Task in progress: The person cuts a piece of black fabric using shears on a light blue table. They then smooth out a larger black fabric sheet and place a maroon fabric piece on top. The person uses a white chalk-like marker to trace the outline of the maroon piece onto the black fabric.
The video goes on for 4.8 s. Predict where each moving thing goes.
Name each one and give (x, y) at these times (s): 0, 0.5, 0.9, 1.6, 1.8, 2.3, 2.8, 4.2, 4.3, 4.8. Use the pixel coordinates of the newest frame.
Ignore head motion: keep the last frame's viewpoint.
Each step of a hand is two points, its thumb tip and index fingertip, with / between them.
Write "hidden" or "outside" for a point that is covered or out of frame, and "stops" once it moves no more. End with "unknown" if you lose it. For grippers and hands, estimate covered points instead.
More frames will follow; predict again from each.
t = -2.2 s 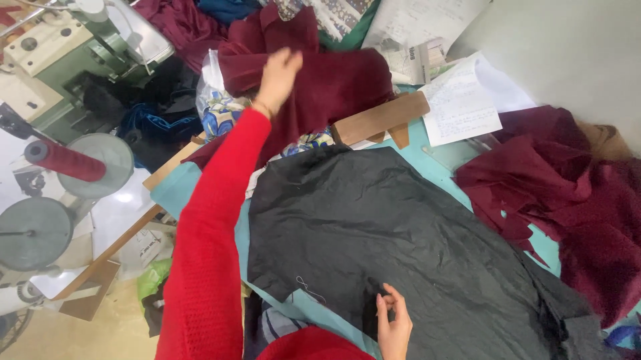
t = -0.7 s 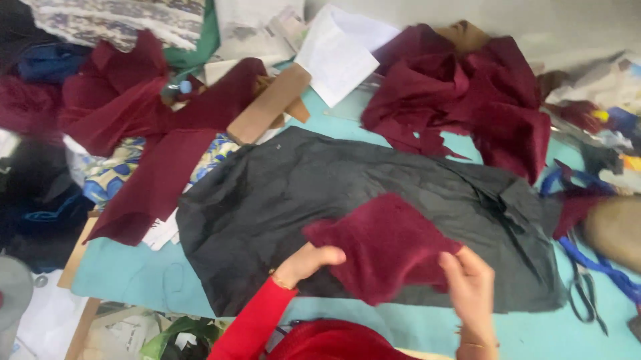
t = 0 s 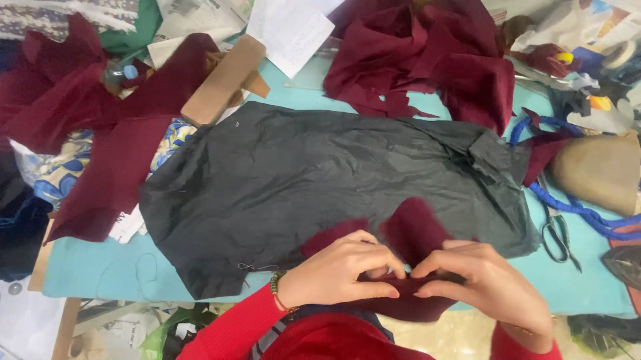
maroon fabric panel with curved seam: (406, 262) (475, 276) (429, 211) (349, 194) (353, 193) (354, 194) (355, 201) (366, 199) stops
left hand: (399, 294)/(399, 280) (373, 271)/(364, 270) (297, 172)/(298, 175) (262, 261)/(266, 255) (276, 238)/(260, 226) (272, 219)/(266, 218) (271, 217)/(268, 217) (273, 233)/(275, 229) (279, 240)/(281, 236) (281, 255)/(283, 232)
right hand: (417, 290)/(416, 285) (537, 305)/(526, 282) (522, 183)/(522, 172) (458, 244)/(455, 227) (469, 220)/(473, 212) (458, 200)/(459, 195) (440, 193)/(440, 198) (456, 220)/(475, 209) (456, 223)/(475, 212) (460, 232)/(475, 220)

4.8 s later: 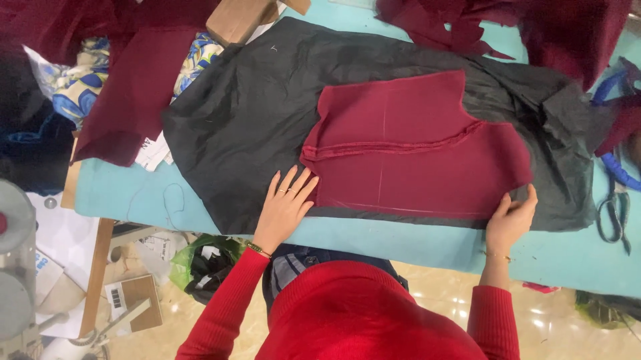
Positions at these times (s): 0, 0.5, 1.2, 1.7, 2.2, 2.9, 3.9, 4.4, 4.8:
left hand: (312, 201)/(317, 177) (313, 201)/(317, 178) (312, 203)/(316, 179) (313, 201)/(317, 177) (317, 192)/(323, 167) (341, 220)/(347, 198) (366, 257)/(369, 254) (387, 270)/(385, 263) (391, 269)/(391, 262)
right hand: (510, 197)/(531, 186) (390, 148)/(390, 130) (334, 74)/(329, 71) (365, 102)/(366, 77) (430, 192)/(441, 175) (459, 218)/(467, 207) (438, 223)/(434, 213) unknown

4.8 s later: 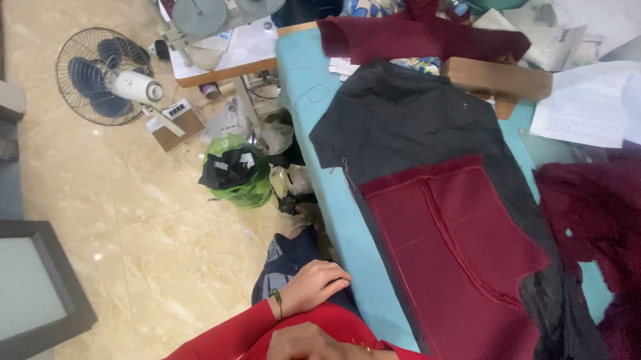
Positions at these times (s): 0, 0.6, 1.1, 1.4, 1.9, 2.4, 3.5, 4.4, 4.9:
left hand: (348, 282)/(350, 282) (367, 311)/(371, 309) (387, 351)/(390, 353) outside outside outside outside outside outside

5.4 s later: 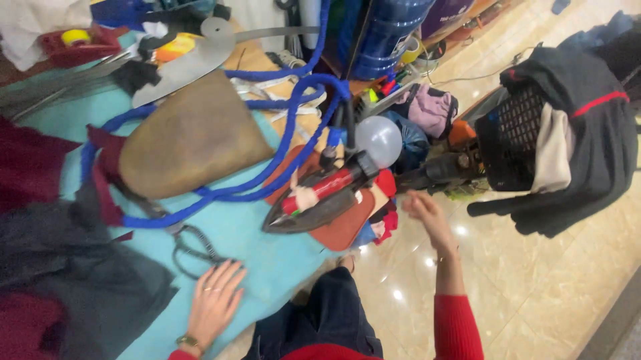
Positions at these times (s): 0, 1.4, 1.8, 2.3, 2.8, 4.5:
left hand: (242, 289)/(246, 271) (290, 118)/(275, 96) (293, 107)/(275, 89) (292, 101)/(274, 87) (294, 102)/(275, 89) outside
right hand: (415, 200)/(408, 192) (307, 100)/(307, 99) (272, 78)/(274, 75) (260, 74)/(258, 66) (257, 72)/(256, 68) (327, 282)/(334, 285)

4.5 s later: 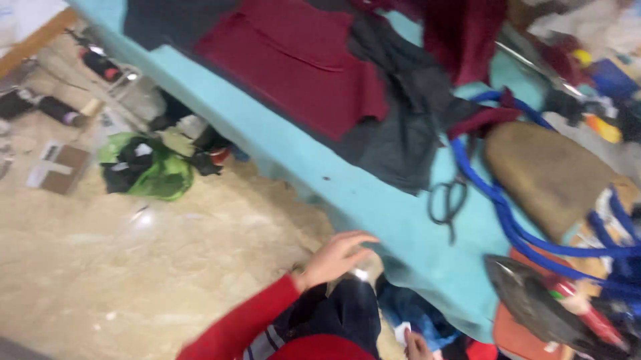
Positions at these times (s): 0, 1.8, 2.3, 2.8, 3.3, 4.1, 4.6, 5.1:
white tailor's chalk: (403, 333) hidden hidden (268, 87) (236, 67) (223, 50) (225, 59) (218, 48)
left hand: (370, 251)/(379, 242) (231, 65)/(236, 56) (218, 58)/(230, 49) (189, 44)/(190, 33) (189, 42)/(195, 35) (194, 33)/(200, 34) (225, 36)/(233, 25) (205, 35)/(215, 24)

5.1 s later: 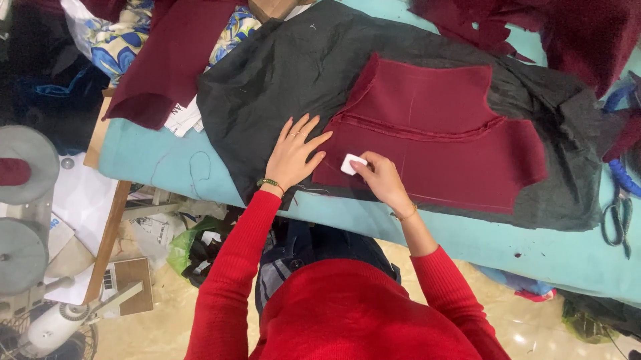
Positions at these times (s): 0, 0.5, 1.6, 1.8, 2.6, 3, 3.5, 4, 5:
white tailor's chalk: (353, 164) (340, 156) (340, 158) (341, 159) (345, 142) (344, 147) (341, 148) (339, 164) (345, 168)
right hand: (353, 164)/(354, 166) (339, 156)/(341, 145) (340, 160)/(337, 148) (341, 161)/(341, 150) (345, 139)/(351, 133) (343, 145)/(350, 137) (340, 146)/(344, 139) (339, 164)/(339, 154) (342, 171)/(339, 161)

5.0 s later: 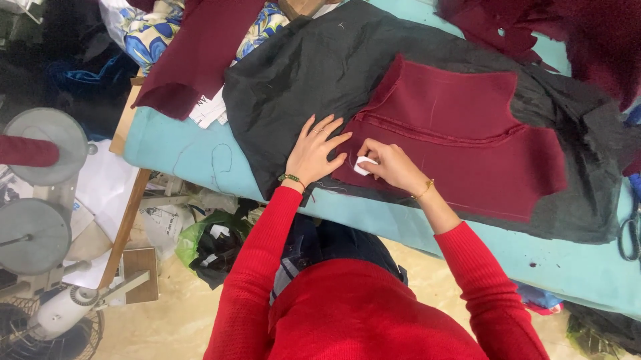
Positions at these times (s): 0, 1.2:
right hand: (362, 168)/(360, 158) (365, 154)/(368, 145)

